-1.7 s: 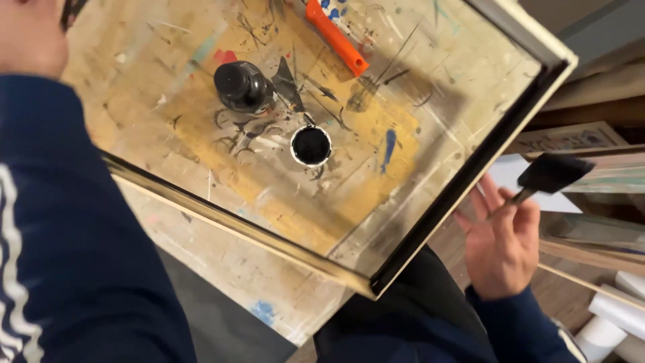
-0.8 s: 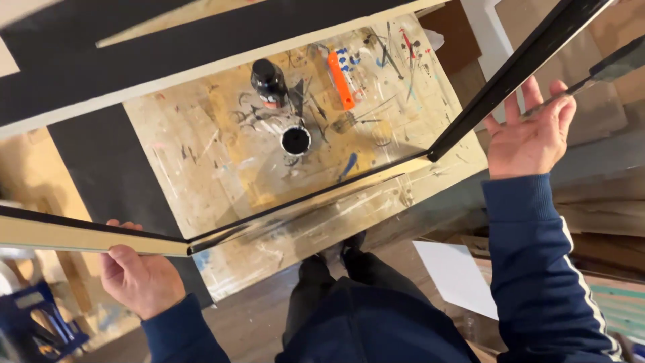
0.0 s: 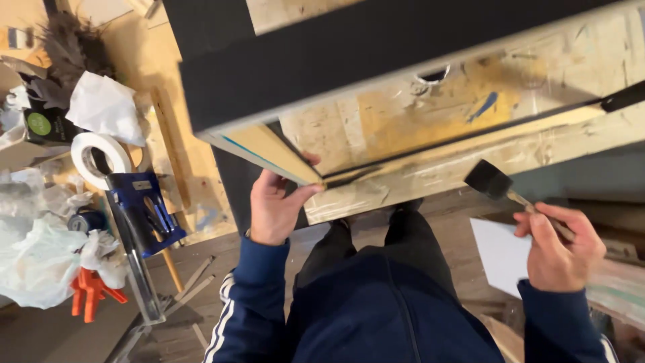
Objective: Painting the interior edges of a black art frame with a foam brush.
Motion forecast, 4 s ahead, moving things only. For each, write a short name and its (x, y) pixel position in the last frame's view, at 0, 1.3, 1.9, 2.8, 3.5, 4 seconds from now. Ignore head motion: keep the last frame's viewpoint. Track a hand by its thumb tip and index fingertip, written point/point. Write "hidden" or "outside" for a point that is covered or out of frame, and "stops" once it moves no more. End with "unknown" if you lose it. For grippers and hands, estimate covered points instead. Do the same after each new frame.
black wooden art frame: (459, 141) (448, 145) (465, 146) (476, 152) (482, 157) (477, 159)
black foam brush with wooden handle: (512, 195) (429, 172) (503, 172) (550, 173) (497, 178) (635, 167)
left hand: (318, 190)/(304, 165) (294, 174)/(288, 150) (295, 174)/(292, 152) (289, 171)/(283, 138) (295, 169)/(289, 133) (296, 170)/(290, 136)
right hand: (540, 214)/(537, 211) (425, 181)/(434, 181) (507, 181)/(514, 184) (555, 180)/(565, 184) (505, 189)/(513, 187) (640, 174)/outside

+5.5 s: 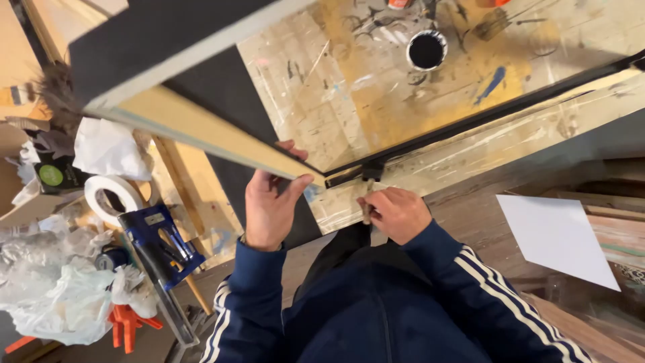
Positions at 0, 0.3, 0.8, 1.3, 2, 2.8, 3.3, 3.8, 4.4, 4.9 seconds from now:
black wooden art frame: (474, 121) (459, 131) (450, 128) (446, 117) (423, 126) (411, 128) (403, 126) stops
black foam brush with wooden handle: (370, 187) (329, 200) (452, 60) (419, 116) (378, 184) (381, 181) (338, 178) (339, 177) (342, 182) (391, 176)
left hand: (309, 178)/(290, 147) (307, 176)/(290, 142) (309, 179)/(291, 147) (315, 184)/(305, 173) (313, 186)/(297, 159) (311, 191)/(296, 167) (310, 192)/(297, 169) (312, 192)/(305, 181) (316, 192)/(308, 178) (316, 192)/(308, 172)
right hand: (363, 204)/(374, 204) (325, 217)/(337, 218) (457, 62)/(463, 61) (446, 43)/(447, 29) (384, 188)/(391, 181) (390, 179)/(391, 173) (345, 177)/(348, 171) (345, 176)/(348, 170) (349, 177)/(350, 172) (378, 173)/(377, 166)

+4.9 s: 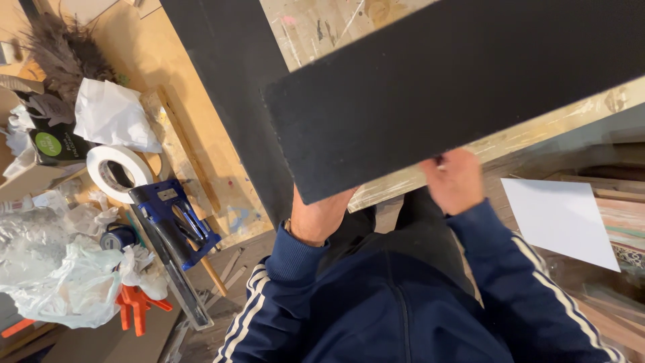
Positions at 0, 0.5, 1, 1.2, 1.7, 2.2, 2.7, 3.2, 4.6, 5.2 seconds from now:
black wooden art frame: (484, 106) (514, 108) (522, 105) (520, 104) (504, 115) (502, 119) (515, 114) (557, 103) (560, 124) (566, 125)
black foam brush with wooden handle: (439, 161) (419, 159) (506, 150) (436, 162) (493, 151) (556, 138) (626, 124) (461, 162) (641, 105) (571, 124)
left hand: (369, 174)/(363, 151) (370, 180)/(363, 167) (364, 183)/(353, 169) (364, 184)/(355, 169) (301, 186)/(318, 165) (336, 186)/(332, 161) (352, 188)/(355, 168) (362, 180)/(355, 166) (367, 197)/(353, 163) (372, 194)/(365, 165)
right hand: (426, 157)/(424, 149) (432, 157)/(432, 153) (524, 143)/(532, 143) (453, 156)/(456, 155) (452, 148)/(455, 125) (474, 164)/(469, 163) (632, 120)/(635, 126) (460, 173)/(462, 166) outside (596, 120)/(602, 112)

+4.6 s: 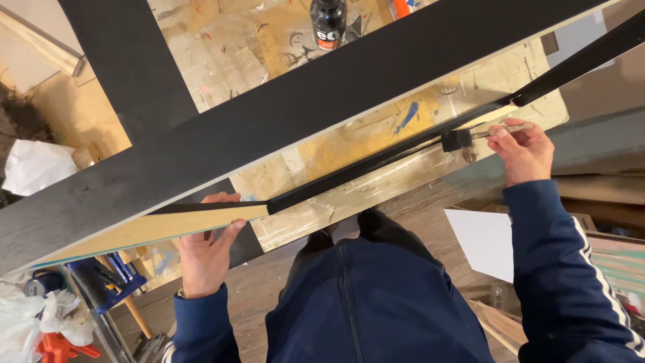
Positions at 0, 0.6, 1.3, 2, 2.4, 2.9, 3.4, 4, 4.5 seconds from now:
black wooden art frame: (393, 153) (395, 154) (395, 152) (390, 149) (374, 144) (346, 145) (363, 141) (386, 144) (388, 142)
black foam brush with wooden handle: (479, 134) (428, 152) (494, 134) (453, 136) (373, 159) (297, 185) (321, 179) (474, 144) (407, 162)
left hand: (241, 224)/(226, 195) (245, 221)/(234, 196) (239, 217)/(225, 189) (239, 216)/(230, 193) stops
right hand: (502, 132)/(508, 122) (444, 147)/(448, 141) (520, 121)/(519, 125) (473, 124)/(472, 129) (387, 148)/(389, 150) (305, 178)/(309, 178) (329, 173)/(333, 176) (488, 147)/(497, 142) (420, 166)/(427, 158)

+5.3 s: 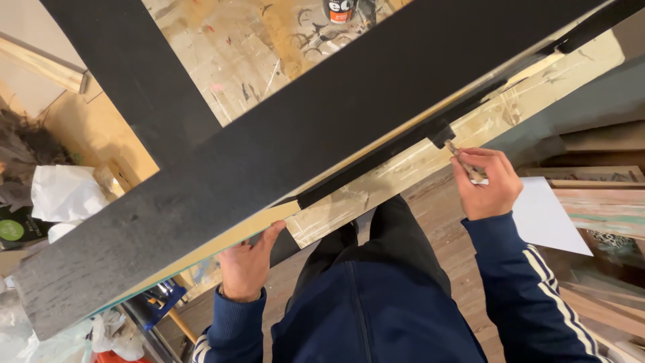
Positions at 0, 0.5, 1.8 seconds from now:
black foam brush with wooden handle: (453, 149) (438, 158) (456, 139)
right hand: (455, 159)/(466, 158) (438, 169)/(448, 167) (479, 139)/(487, 131)

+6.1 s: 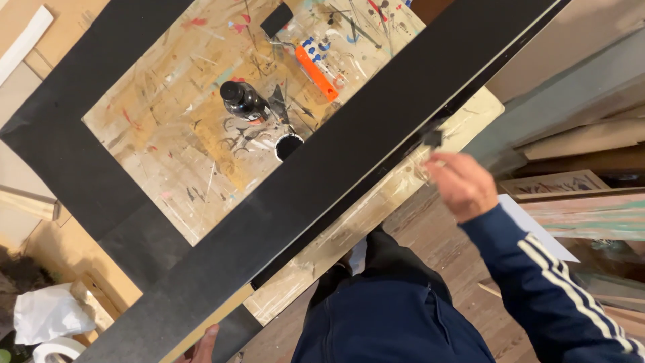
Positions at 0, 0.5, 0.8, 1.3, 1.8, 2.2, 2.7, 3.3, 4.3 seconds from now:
black foam brush with wooden handle: (431, 151) (440, 172) (474, 138) (440, 161) (454, 153) (420, 181) (429, 171) (450, 159) (414, 176)
right hand: (435, 176)/(421, 165) (450, 179)/(452, 173) (499, 139)/(500, 135) (468, 160)/(465, 155) (478, 155)/(474, 152) (450, 177)/(446, 173) (456, 169)/(452, 164) (477, 157)/(475, 155) (413, 185)/(424, 182)

